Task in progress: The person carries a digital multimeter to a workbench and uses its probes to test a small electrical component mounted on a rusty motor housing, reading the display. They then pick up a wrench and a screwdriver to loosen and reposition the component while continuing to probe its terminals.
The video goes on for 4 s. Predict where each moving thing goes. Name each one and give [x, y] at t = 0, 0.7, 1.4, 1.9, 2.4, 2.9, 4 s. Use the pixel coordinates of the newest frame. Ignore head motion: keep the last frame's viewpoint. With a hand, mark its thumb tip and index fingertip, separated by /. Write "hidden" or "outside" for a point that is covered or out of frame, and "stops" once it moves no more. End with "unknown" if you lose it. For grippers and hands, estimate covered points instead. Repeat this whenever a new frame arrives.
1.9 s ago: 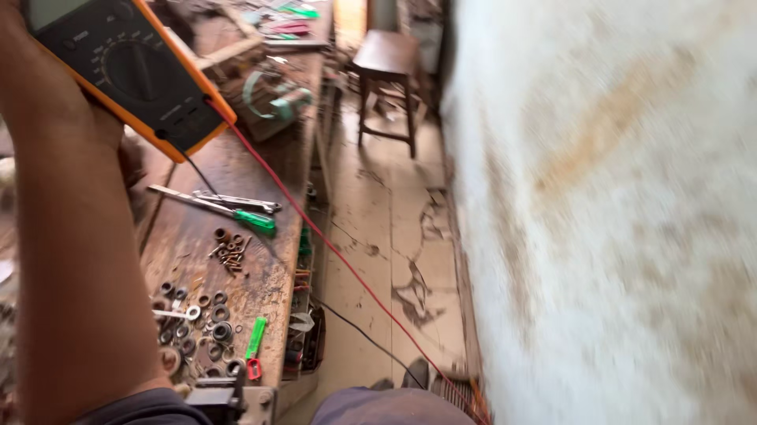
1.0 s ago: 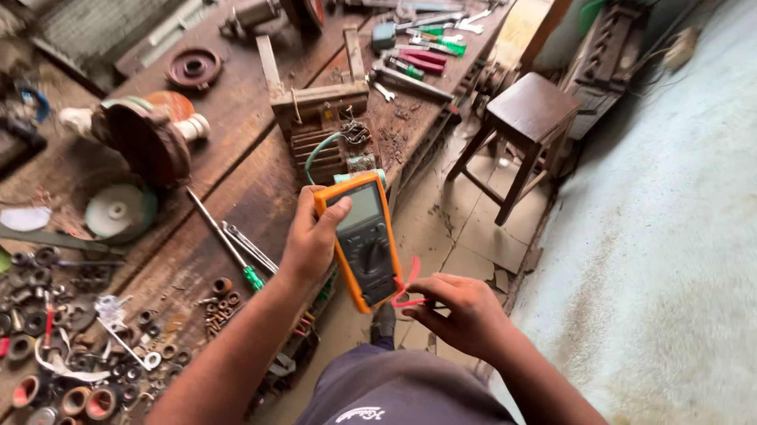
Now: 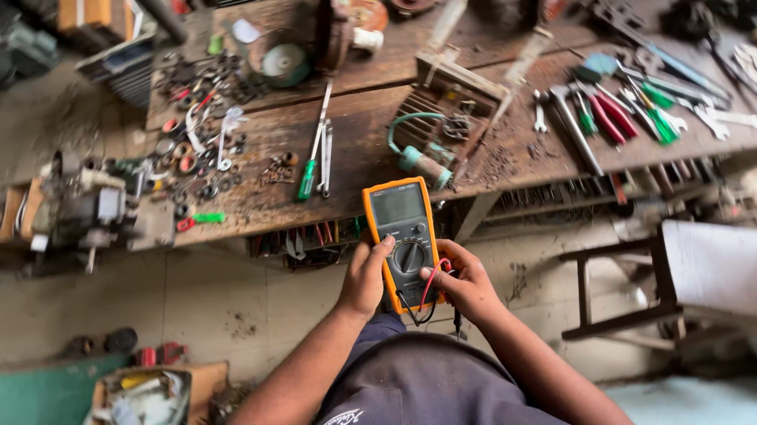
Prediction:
orange digital multimeter: [403, 244] [341, 219] [346, 180] [341, 170] stops
red test probe: [450, 274] [444, 270] [463, 297] [523, 321] [474, 275] [458, 280] [386, 229]
black test probe: [458, 319] [448, 284] hidden hidden [493, 273] [486, 272] [580, 170]
left hand: [387, 239]/[398, 225] [355, 205]/[358, 202] [365, 189]/[352, 189] [351, 191]/[339, 171] [450, 256]/[464, 276] [454, 266]/[454, 280] [385, 214]/[392, 210]
right hand: [422, 273]/[420, 249] [419, 285]/[432, 259] [457, 303]/[461, 290] [461, 300]/[452, 266] [423, 314]/[420, 295] [440, 344]/[419, 309] [639, 189]/[575, 161]

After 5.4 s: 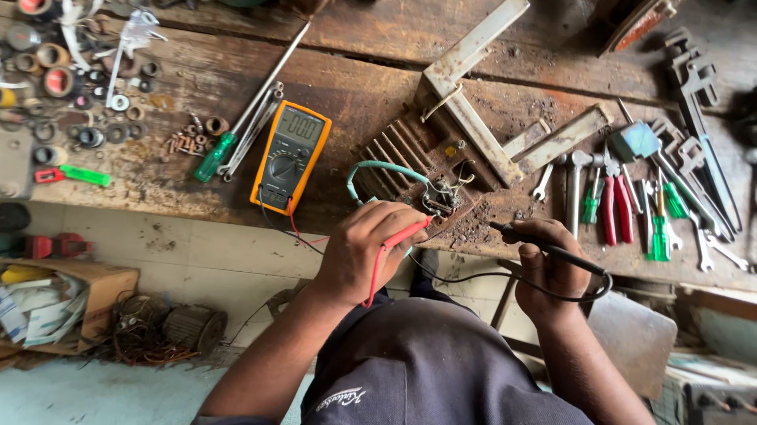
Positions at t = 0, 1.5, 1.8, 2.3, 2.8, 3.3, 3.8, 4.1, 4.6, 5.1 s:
red test probe: [406, 233] [416, 228] [417, 230] [421, 227] [423, 224] [421, 224] [421, 223] [421, 224] stops
black test probe: [550, 248] [514, 221] [507, 221] [509, 205] [488, 209] [486, 208] [488, 208] [486, 210] [486, 213] [539, 231]
left hand: [419, 238]/[421, 218] [422, 229]/[426, 211] [419, 231]/[425, 213] [419, 234]/[427, 210] [421, 228]/[428, 207] [419, 229]/[429, 206] [420, 229]/[428, 208] [420, 232]/[428, 209] [420, 230]/[428, 209] [417, 236]/[427, 215]
right hand: [525, 242]/[525, 224] [486, 214]/[490, 204] [482, 213]/[486, 204] [481, 201]/[485, 195] [468, 208]/[474, 196] [468, 207]/[473, 195] [466, 209]/[472, 195] [465, 210]/[471, 196] [464, 211]/[471, 197] [501, 215]/[506, 210]

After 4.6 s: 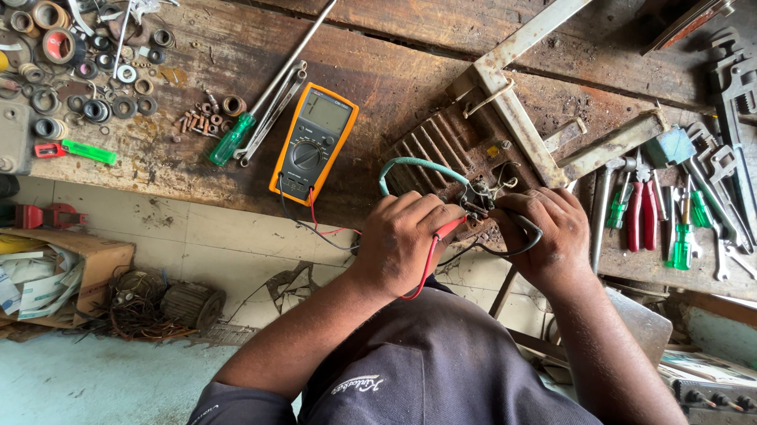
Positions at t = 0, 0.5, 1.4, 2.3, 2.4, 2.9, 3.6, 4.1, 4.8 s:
red test probe: [450, 227] [446, 231] [440, 240] [406, 239] [405, 242] [418, 252] stops
black test probe: [518, 218] [575, 243] [552, 224] [550, 231] [550, 231] [556, 232] [556, 236] [548, 241] [548, 245]
left hand: [448, 232]/[459, 212] [444, 238]/[458, 218] [447, 242]/[453, 226] [428, 240]/[425, 226] [428, 243]/[425, 227] [440, 252]/[438, 234] stops
right hand: [494, 214]/[504, 201] [535, 223]/[540, 218] [529, 215]/[526, 207] [523, 219]/[522, 212] [523, 217]/[521, 211] [524, 217]/[523, 210] [525, 221]/[525, 215] [516, 223]/[521, 220] [517, 227]/[523, 229]

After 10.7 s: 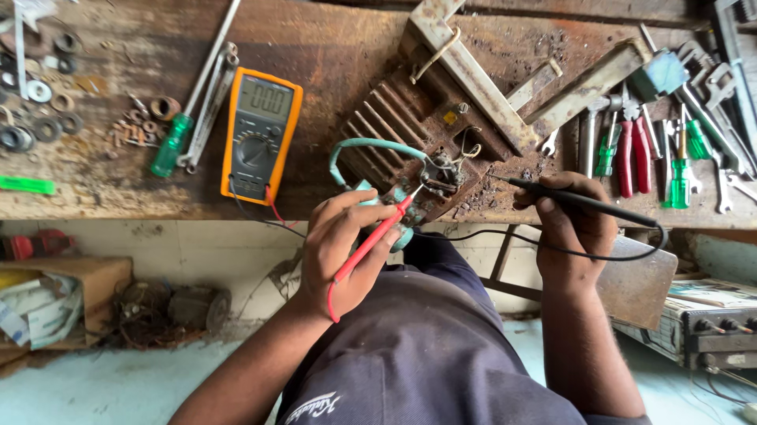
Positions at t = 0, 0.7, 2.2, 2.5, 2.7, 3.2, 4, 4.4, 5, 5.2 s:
red test probe: [375, 237] [384, 277] [397, 281] [401, 281] [402, 282] [402, 283] [400, 284] [408, 285] [407, 280] [371, 295]
black test probe: [585, 203] [557, 194] [570, 168] [576, 170] [576, 171] [579, 171] [579, 173] [578, 174] [564, 179] [599, 202]
left hand: [393, 230]/[386, 209] [398, 259]/[394, 247] [416, 261]/[413, 251] [418, 263]/[417, 255] [419, 262]/[417, 254] [420, 264]/[418, 255] [421, 263]/[417, 256] [424, 262]/[418, 249] [422, 258]/[413, 241] [402, 283]/[389, 265]
right hand: [545, 205]/[554, 185] [509, 192]/[511, 177] [556, 173]/[557, 163] [567, 172]/[567, 165] [567, 174]/[565, 164] [568, 175]/[569, 167] [567, 178]/[567, 167] [565, 180]/[568, 169] [533, 192]/[544, 180] [568, 193]/[574, 175]

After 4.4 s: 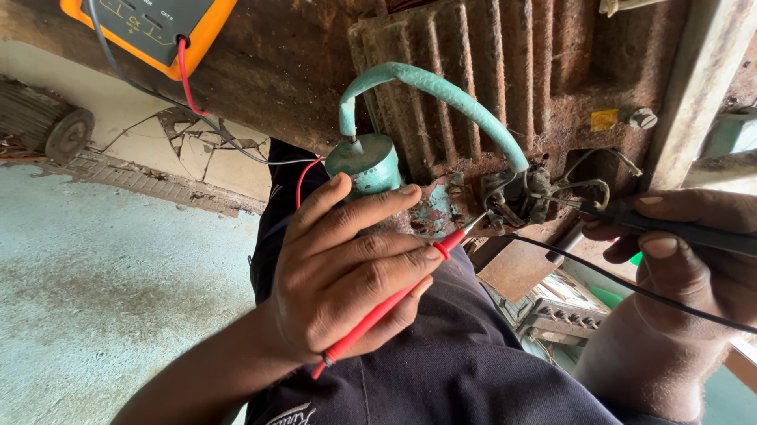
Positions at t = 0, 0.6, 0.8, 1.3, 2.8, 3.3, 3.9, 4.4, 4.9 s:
red test probe: [393, 297] [403, 305] [351, 346] outside [406, 407] outside outside hidden [188, 263]
black test probe: [677, 229] [688, 248] [749, 330] outside outside outside [574, 413] outside outside
left hand: [428, 267]/[432, 251] [435, 270]/[442, 251] [406, 329]/[406, 308] outside [425, 424]/[441, 381] outside/[444, 413] [127, 355]/[170, 349] unknown
right hand: [661, 232]/[658, 209] [635, 243]/[645, 223] [709, 290]/[736, 269] [504, 410]/[546, 407] [531, 399]/outside [518, 382]/[550, 408] [520, 420]/[463, 323] outside outside

